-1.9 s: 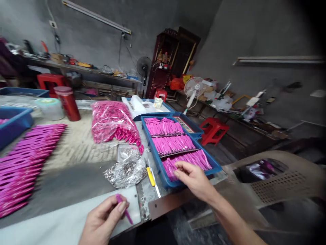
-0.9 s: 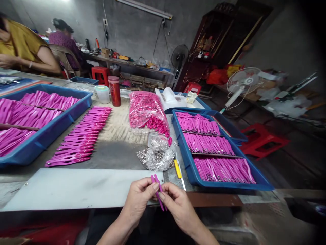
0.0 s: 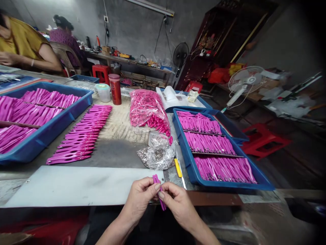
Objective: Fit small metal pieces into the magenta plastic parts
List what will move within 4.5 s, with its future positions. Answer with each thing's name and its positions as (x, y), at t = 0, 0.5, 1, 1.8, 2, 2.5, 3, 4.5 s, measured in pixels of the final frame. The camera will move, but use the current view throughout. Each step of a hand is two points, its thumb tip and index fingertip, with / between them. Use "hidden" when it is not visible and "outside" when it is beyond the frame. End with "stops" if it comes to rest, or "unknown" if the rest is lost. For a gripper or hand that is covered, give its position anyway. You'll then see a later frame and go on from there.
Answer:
long magenta plastic half: (158, 193) (158, 190) (156, 181) (149, 160) (149, 160) (150, 160) (148, 161) (150, 196)
long magenta plastic half: (160, 191) (161, 190) (158, 180) (151, 159) (151, 159) (152, 159) (150, 161) (151, 196)
left hand: (163, 184)/(161, 192) (163, 181)/(161, 189) (160, 172)/(157, 179) (153, 158)/(152, 165) (152, 158)/(151, 165) (152, 159)/(151, 167) (152, 157)/(150, 162) (158, 187)/(153, 197)
right hand: (159, 191)/(161, 201) (157, 188)/(160, 197) (154, 179)/(157, 185) (149, 162)/(147, 167) (149, 162)/(146, 165) (150, 163)/(147, 166) (148, 161)/(149, 169) (156, 179)/(164, 187)

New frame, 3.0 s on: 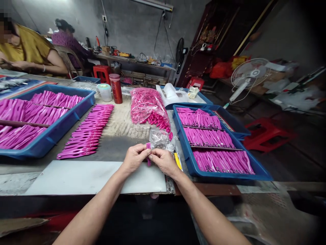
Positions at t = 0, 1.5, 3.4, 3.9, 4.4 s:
long magenta plastic half: (148, 154) (150, 185) (149, 162) stops
long magenta plastic half: (150, 154) (151, 185) (151, 161) stops
left hand: (151, 150)/(150, 155) (158, 177)/(153, 186) (149, 163)/(151, 159) stops
right hand: (149, 154)/(149, 162) (156, 170)/(163, 177) unknown

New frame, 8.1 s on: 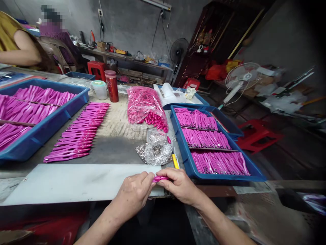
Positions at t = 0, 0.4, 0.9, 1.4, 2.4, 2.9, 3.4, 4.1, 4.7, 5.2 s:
long magenta plastic half: (153, 180) (154, 182) (154, 182) (154, 182) (145, 173) stops
glossy dark pink tapered piece: (160, 179) (160, 181) (160, 181) (161, 181) (151, 170) stops
small metal pin: hidden hidden hidden hidden hidden hidden hidden (157, 157) (158, 169) (158, 170)
left hand: (153, 182)/(154, 184) (153, 184)/(155, 186) (152, 184)/(153, 187) (150, 184)/(153, 186) (145, 174)/(146, 174) stops
right hand: (158, 181)/(153, 180) (157, 185)/(152, 182) (158, 184)/(154, 182) (158, 184)/(153, 183) (162, 151)/(158, 152) (157, 151)/(158, 154) (158, 151)/(157, 153) (158, 157)/(161, 161) (161, 170)/(160, 176) (161, 170)/(159, 175)

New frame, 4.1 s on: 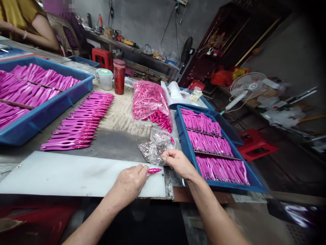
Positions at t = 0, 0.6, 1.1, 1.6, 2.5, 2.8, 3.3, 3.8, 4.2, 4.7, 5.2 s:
small metal pin: (161, 157) (161, 169) (160, 170) (162, 170) hidden hidden hidden hidden hidden hidden hidden
small metal piece: hidden hidden hidden hidden hidden hidden hidden hidden (161, 150) (156, 170) (154, 171)
right hand: (163, 157)/(165, 161) (163, 170)/(162, 176) (163, 171)/(161, 175) (166, 169)/(165, 175) (156, 169)/(158, 176) (155, 170)/(159, 175) (163, 150)/(162, 154) (162, 152)/(160, 153) (164, 150)/(162, 154) (159, 170)/(159, 176) (157, 171)/(156, 178)

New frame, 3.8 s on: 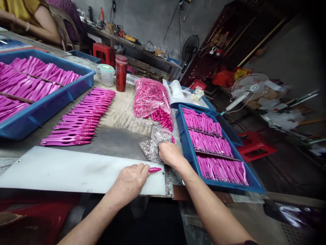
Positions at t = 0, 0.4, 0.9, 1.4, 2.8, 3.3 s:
small metal piece: hidden (161, 148) (157, 168) (155, 169) hidden hidden
right hand: (163, 150)/(161, 151) (165, 148)/(163, 152) (159, 168)/(160, 175) (157, 169)/(156, 176) (154, 166)/(155, 174) (153, 167)/(154, 176)

